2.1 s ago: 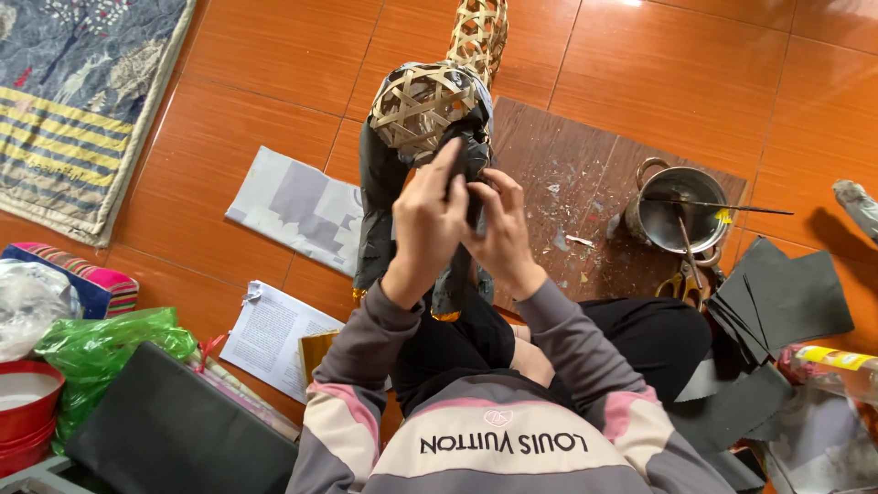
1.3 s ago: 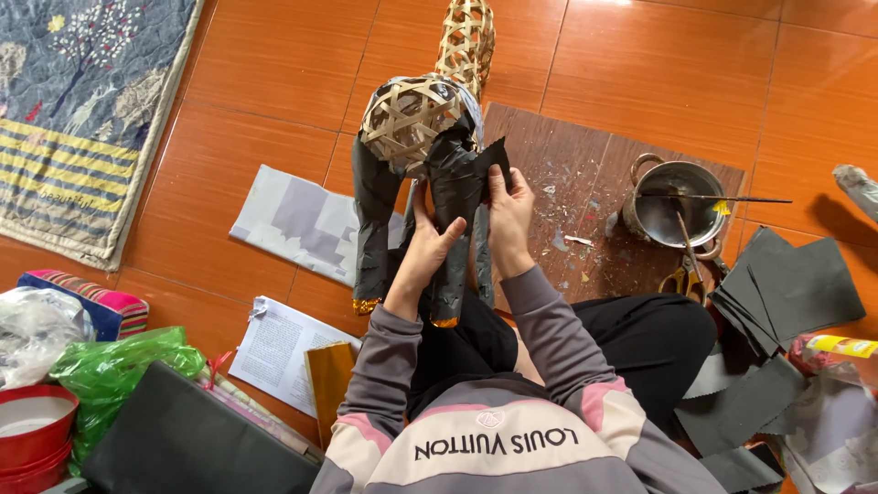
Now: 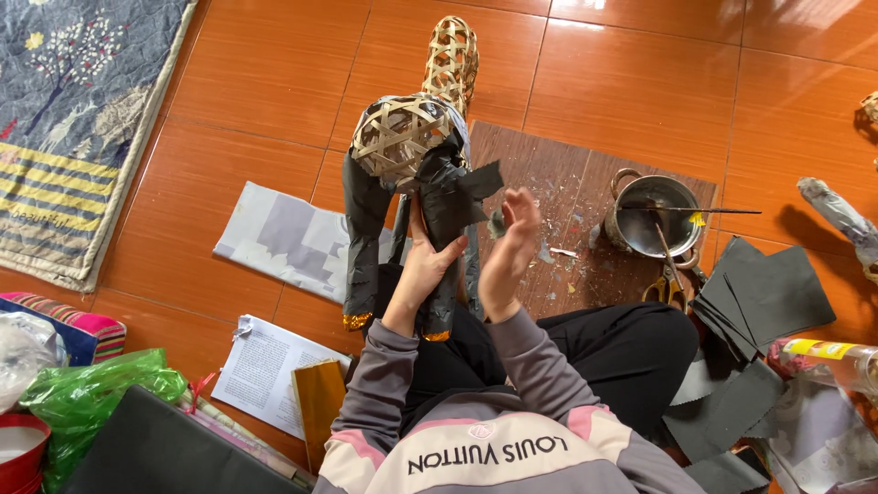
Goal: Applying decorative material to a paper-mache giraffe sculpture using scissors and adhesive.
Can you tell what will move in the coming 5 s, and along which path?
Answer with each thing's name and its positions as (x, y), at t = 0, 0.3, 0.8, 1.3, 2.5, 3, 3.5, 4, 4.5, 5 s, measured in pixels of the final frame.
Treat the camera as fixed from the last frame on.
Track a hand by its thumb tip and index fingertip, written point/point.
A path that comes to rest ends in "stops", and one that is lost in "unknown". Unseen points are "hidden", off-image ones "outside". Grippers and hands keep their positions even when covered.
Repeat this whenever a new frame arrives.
bamboo and paper giraffe sculpture: (407, 170) (408, 168) (413, 168) (408, 164) (412, 165) (404, 166) (410, 170) (392, 161) (390, 162) (405, 165)
left hand: (465, 233)/(412, 192) (465, 237)/(412, 193) (462, 240)/(413, 193) (458, 227)/(404, 188) (409, 194)/(409, 181) (406, 189)/(419, 192) (360, 264)/(330, 239) (345, 280)/(348, 251) (405, 285)/(435, 271) (446, 291)/(451, 277)
right hand: (529, 216)/(522, 185) (578, 206)/(559, 195) (446, 215)/(469, 176) (516, 156)/(493, 140) (464, 159)/(456, 170) (442, 142)/(453, 179) (472, 263)/(466, 240) (479, 262)/(478, 223) (596, 208)/(614, 203) (475, 151)/(472, 144)

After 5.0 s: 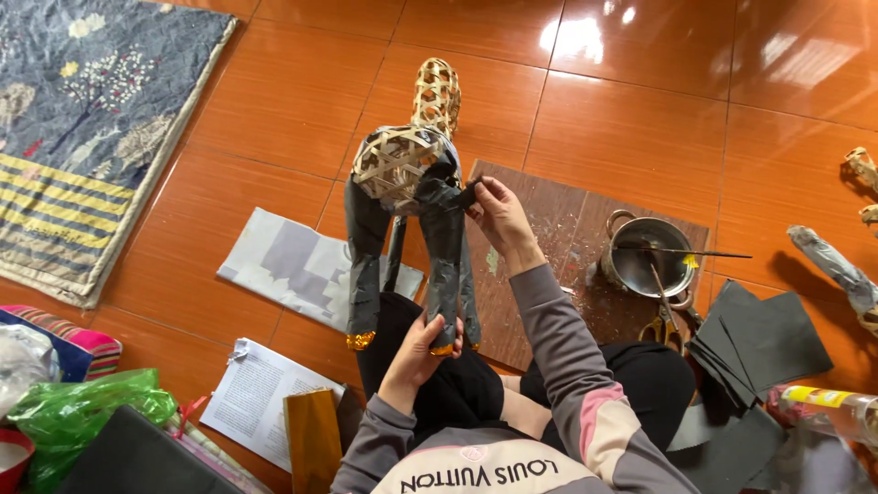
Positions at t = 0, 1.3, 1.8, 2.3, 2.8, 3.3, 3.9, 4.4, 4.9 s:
bamboo and paper giraffe sculpture: (409, 195) (399, 175) (388, 179) stops
left hand: (442, 316)/(448, 304) (404, 292)/(447, 298) (520, 356)/(524, 355) (516, 348)/(519, 349) (511, 344)/(514, 344) (513, 357)/(513, 353) (517, 361)/(518, 361) (521, 371)/(522, 368) (518, 372)/(519, 369)
right hand: (475, 185)/(472, 178) (518, 216)/(509, 206) (639, 309)/(666, 279) (629, 318)/(645, 283) (604, 327)/(611, 295) (509, 363)/(512, 357) (559, 346)/(560, 337) (710, 448)/(715, 451) (671, 462)/(681, 458)

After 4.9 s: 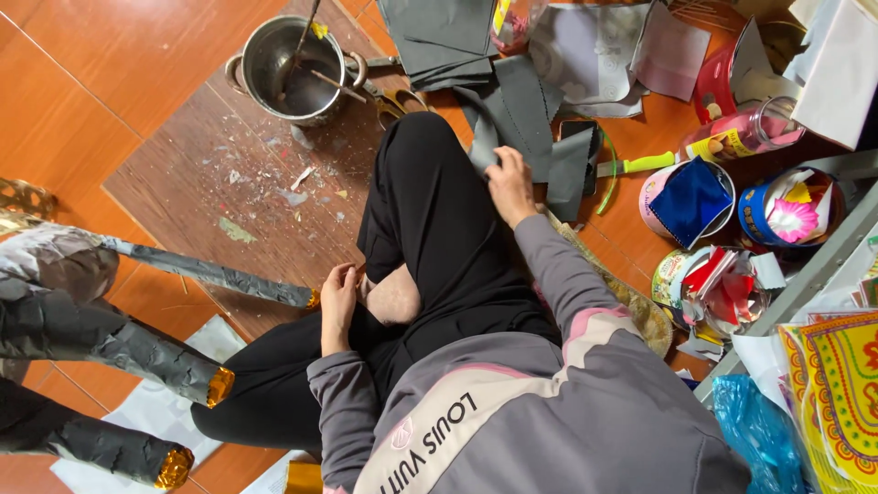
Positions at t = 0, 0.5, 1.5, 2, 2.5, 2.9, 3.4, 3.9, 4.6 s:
black paper sheet with serrated edge: hidden hidden (494, 155) (388, 232) (396, 232) (381, 256) (332, 303) (303, 335) (315, 313)
black paper offcuts: (514, 121) (514, 121) (508, 117) (418, 221) (408, 246) stops
black paper strip: (486, 144) (625, 144) (598, 143) stops
left hand: (350, 269)/(353, 263) (350, 270)/(352, 264) (344, 269)/(347, 261) (365, 255)/(362, 236) (390, 278)/(367, 244) (381, 294)/(355, 255) (291, 294)/(302, 283) (249, 323)/(288, 318) (262, 310)/(246, 293)
right hand: (490, 173)/(491, 163) (664, 164)/(713, 138) (502, 159)/(500, 151) (390, 313)/(371, 291) (424, 204)/(425, 179) (386, 224)/(377, 186) (334, 270)/(310, 235) (280, 305)/(276, 290) (315, 281)/(283, 256)

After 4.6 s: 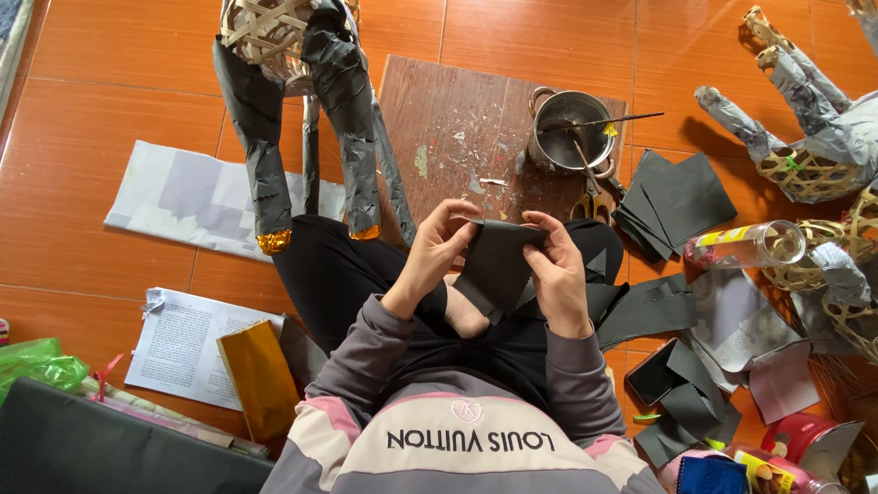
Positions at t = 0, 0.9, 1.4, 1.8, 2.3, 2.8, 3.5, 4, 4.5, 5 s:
gold-handled scissors: (591, 200) (591, 200) (591, 200) (591, 200) (591, 200) (591, 200) (591, 200) (591, 200) (591, 200) (591, 182)
black paper sheet with serrated edge: (497, 263) (492, 261) (506, 256) (468, 244) (459, 253) (439, 274) (444, 244) (476, 264) (493, 245) (467, 224)
black paper offcuts: (597, 299) (597, 299) (597, 299) (537, 257) (560, 295) (522, 283) (636, 290) (658, 319) stops
left hand: (474, 226)/(478, 207) (480, 241)/(496, 233) (502, 252)/(500, 202) (457, 226)/(464, 218) (449, 242)/(457, 233) (433, 266)/(443, 261) (439, 223)/(437, 223) (482, 258)/(478, 252) (479, 241)/(483, 221) (462, 223)/(454, 194)
right hand: (523, 248)/(529, 215) (500, 249)/(526, 197) (504, 241)/(548, 177) (535, 255)/(528, 265) (504, 277)/(533, 251) (528, 275)/(554, 247) (656, 296)/(703, 276) (496, 257)/(495, 248) (509, 233)/(504, 240) (574, 205)/(601, 183)

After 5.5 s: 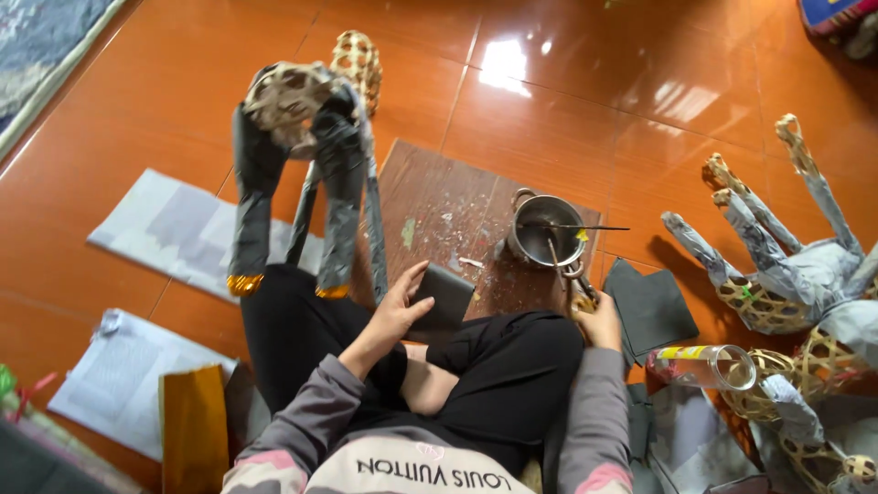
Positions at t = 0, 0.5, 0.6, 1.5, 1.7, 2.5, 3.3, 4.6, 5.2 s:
gold-handled scissors: (582, 291) (532, 383) (492, 396) (468, 404) (469, 401) (478, 393) (408, 414) (468, 399) (467, 404)
black paper sheet with serrated edge: (443, 296) (437, 304) (432, 308) (421, 345) (425, 351) (427, 366) (415, 356) (422, 340) (423, 343)
left hand: (433, 300)/(426, 261) (424, 308)/(421, 266) (421, 313)/(419, 269) (411, 341)/(430, 308) (416, 348)/(438, 318) (426, 361)/(455, 339) (410, 317)/(414, 313) (399, 361)/(414, 301) (388, 356)/(427, 307)
right hand: (572, 313)/(594, 292) (529, 400)/(514, 371) (518, 416)/(473, 389) (505, 401)/(451, 399) (507, 401)/(449, 397) (512, 391)/(463, 380) (420, 430)/(409, 397) (505, 403)/(441, 402) (503, 404)/(444, 407)

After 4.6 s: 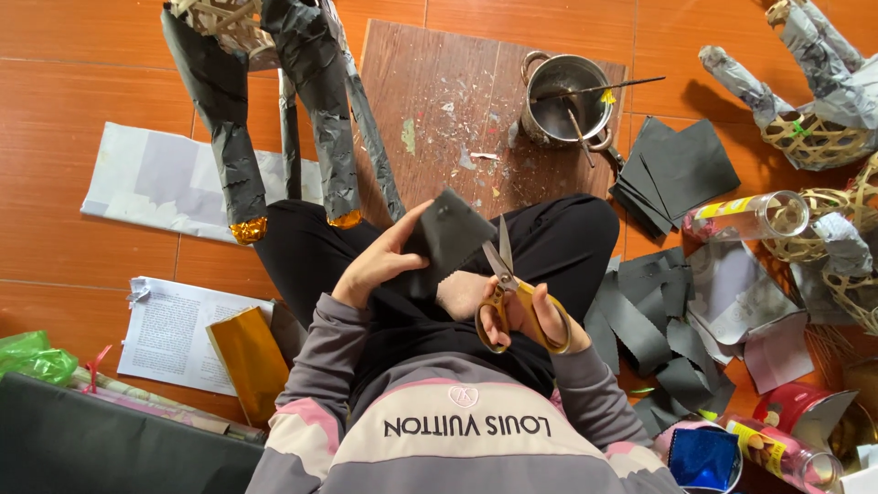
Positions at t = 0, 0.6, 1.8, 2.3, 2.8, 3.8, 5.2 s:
gold-handled scissors: (512, 285) (510, 290) (494, 287) (476, 245) (500, 154) (524, 159) (524, 159)
black paper sheet with serrated edge: (450, 236) (452, 239) (462, 223) (434, 231) (426, 233) (430, 247) (463, 169)
wooden-handled glue brush: (580, 137) (580, 137) (580, 137) (580, 137) (580, 137) (580, 137) (595, 109)
left hand: (430, 262)/(433, 197) (418, 259)/(449, 199) (442, 247)/(447, 183) (427, 217)/(418, 183) (416, 209)/(415, 194) (441, 217)/(462, 217) (445, 206)/(441, 195)
right hand: (551, 282)/(482, 293) (547, 284)/(485, 297) (476, 302)/(482, 277) (469, 264)/(473, 239) (498, 172)/(510, 147) (495, 215)/(492, 189) (622, 120)/(623, 119)

